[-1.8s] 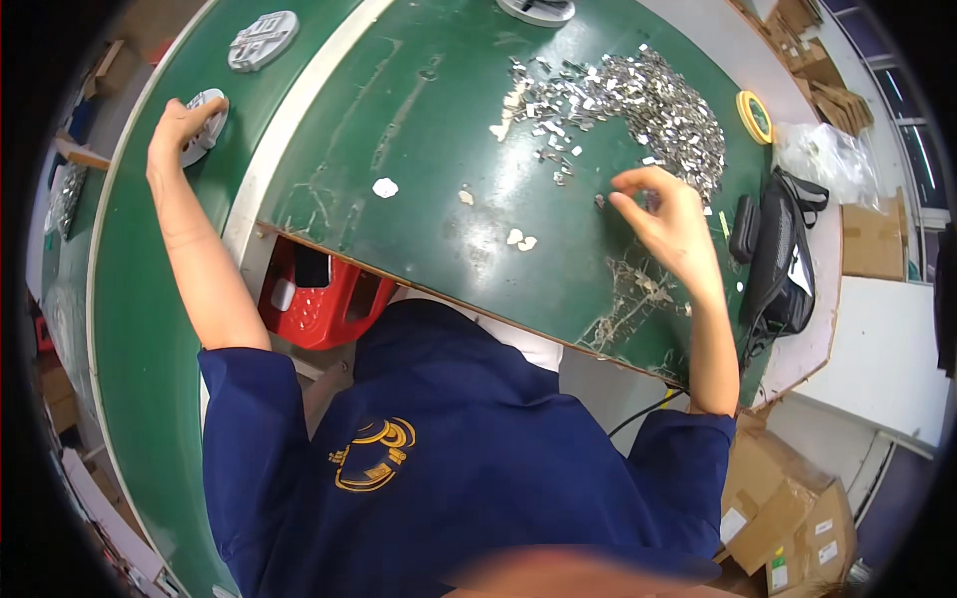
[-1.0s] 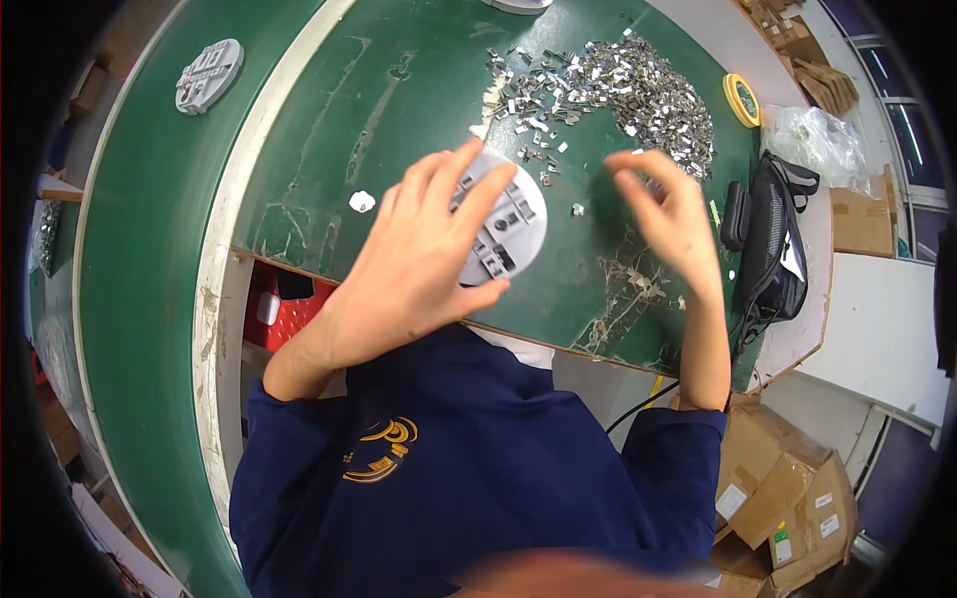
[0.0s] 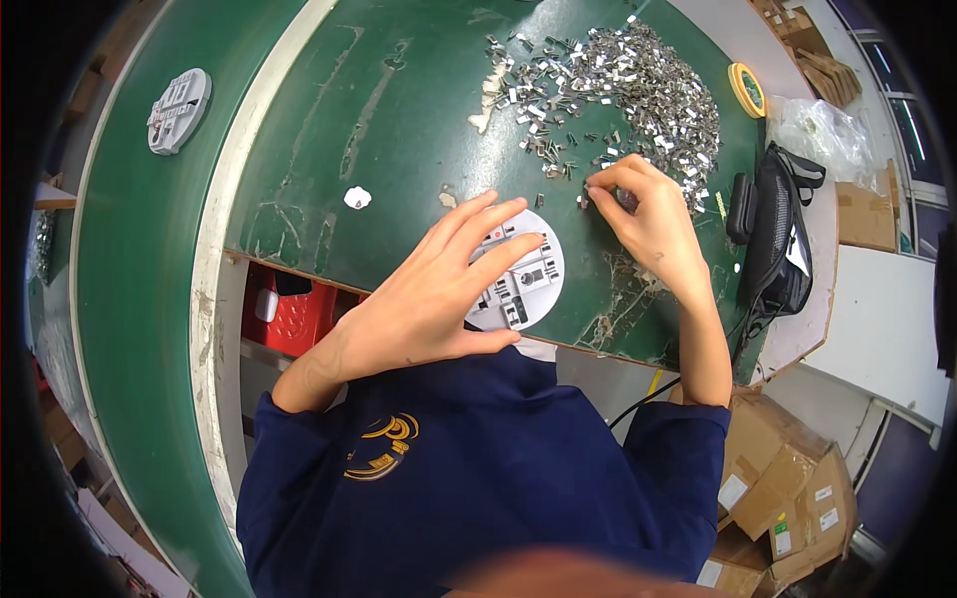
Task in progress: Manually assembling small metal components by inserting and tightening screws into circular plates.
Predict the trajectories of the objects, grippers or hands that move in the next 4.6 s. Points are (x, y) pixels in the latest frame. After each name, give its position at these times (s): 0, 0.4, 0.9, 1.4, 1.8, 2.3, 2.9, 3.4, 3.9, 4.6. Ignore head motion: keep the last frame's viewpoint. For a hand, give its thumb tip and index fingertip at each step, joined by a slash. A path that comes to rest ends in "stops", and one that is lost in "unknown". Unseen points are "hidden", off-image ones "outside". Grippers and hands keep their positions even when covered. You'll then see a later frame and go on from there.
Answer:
round grey plastic plate: (504, 269) (501, 267) (518, 282) (519, 283) (519, 282) (517, 276) (513, 264) (512, 257) (513, 252) (502, 218)
small screwdriver: (664, 206) (647, 218) (634, 260) (627, 260) (622, 267) (586, 296) (566, 280) (551, 226) (526, 215) (600, 166)
small metal clip: (586, 188) (580, 202) (548, 266) (545, 266) (539, 264) (521, 261) (516, 248) hidden hidden hidden
small metal clip: (538, 200) (538, 200) (538, 200) (538, 200) (538, 200) (538, 200) (538, 200) (538, 200) (538, 200) (542, 158)
left hand: (502, 332)/(541, 241) (499, 306)/(512, 228) (520, 286)/(527, 271) (522, 284)/(528, 268) (516, 280)/(524, 266) (500, 267)/(506, 249) (502, 255)/(507, 237) (518, 323)/(513, 200) (512, 317)/(511, 196) (513, 250)/(507, 148)
right hand: (597, 195)/(597, 181) (588, 214)/(587, 201) (569, 269)/(562, 256) (561, 272)/(554, 259) (557, 271)/(548, 260) (539, 268)/(534, 255) (528, 261)/(526, 248) (630, 162)/(620, 251) (597, 182)/(612, 244) (556, 166)/(550, 153)

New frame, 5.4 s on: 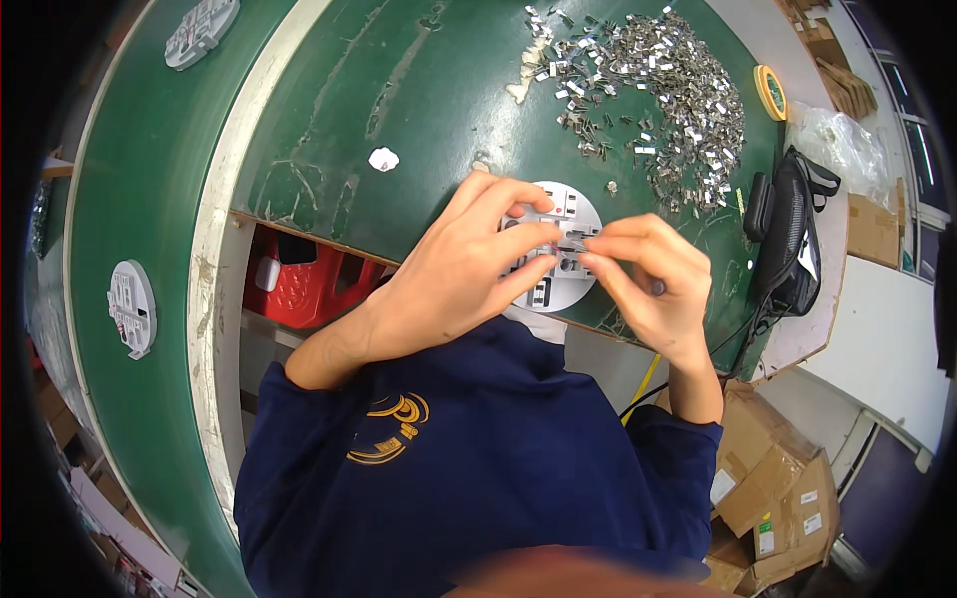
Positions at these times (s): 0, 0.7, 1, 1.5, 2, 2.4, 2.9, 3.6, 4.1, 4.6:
round grey plastic plate: (543, 247) (540, 237) (539, 235) (536, 230) (535, 226) (533, 223) (535, 222) (536, 225) (538, 221) (539, 218)
small screwdriver: (656, 286) (624, 292) (608, 265) (569, 243) (571, 243) (585, 215) (555, 207) (594, 197) (600, 199) (599, 241)
small metal clip: (573, 247) (562, 243) (549, 235) (539, 222) (539, 216) hidden hidden hidden hidden hidden
left hand: (542, 255)/(556, 236) (538, 246)/(544, 232) (524, 240)/(527, 224) (516, 228)/(521, 213) (515, 224)/(521, 206) (533, 276)/(543, 161) (533, 280)/(542, 160) (541, 252)/(551, 181) (533, 228)/(537, 199) (527, 281)/(552, 157)
right hand: (586, 257)/(593, 240) (569, 250)/(574, 242) (564, 240)/(564, 230) (560, 231)/(554, 220) (557, 226)/(558, 222) (699, 210)/(652, 272) (639, 204)/(628, 270) (711, 186)/(670, 240) (730, 168)/(684, 224) (572, 239)/(603, 267)

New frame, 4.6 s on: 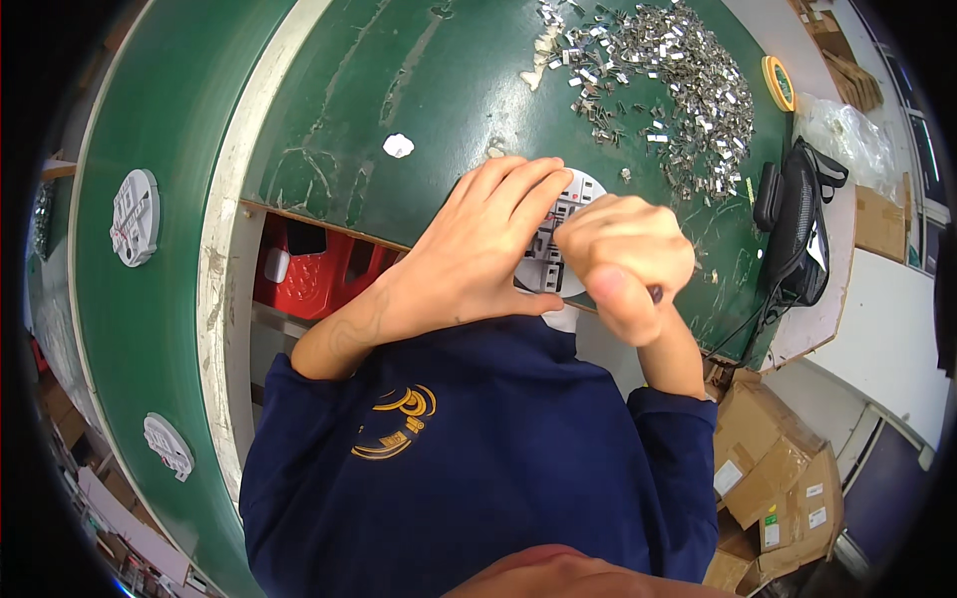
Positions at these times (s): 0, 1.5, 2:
round grey plastic plate: (555, 233) (561, 241) (425, 82)
small screwdriver: (621, 269) (638, 250) (666, 214)
left hand: (544, 294)/(566, 173) (548, 299)/(576, 180) (443, 137)/(393, 16)
right hand: (599, 276)/(623, 289) (640, 228)/(648, 271) (801, 222)/(751, 260)

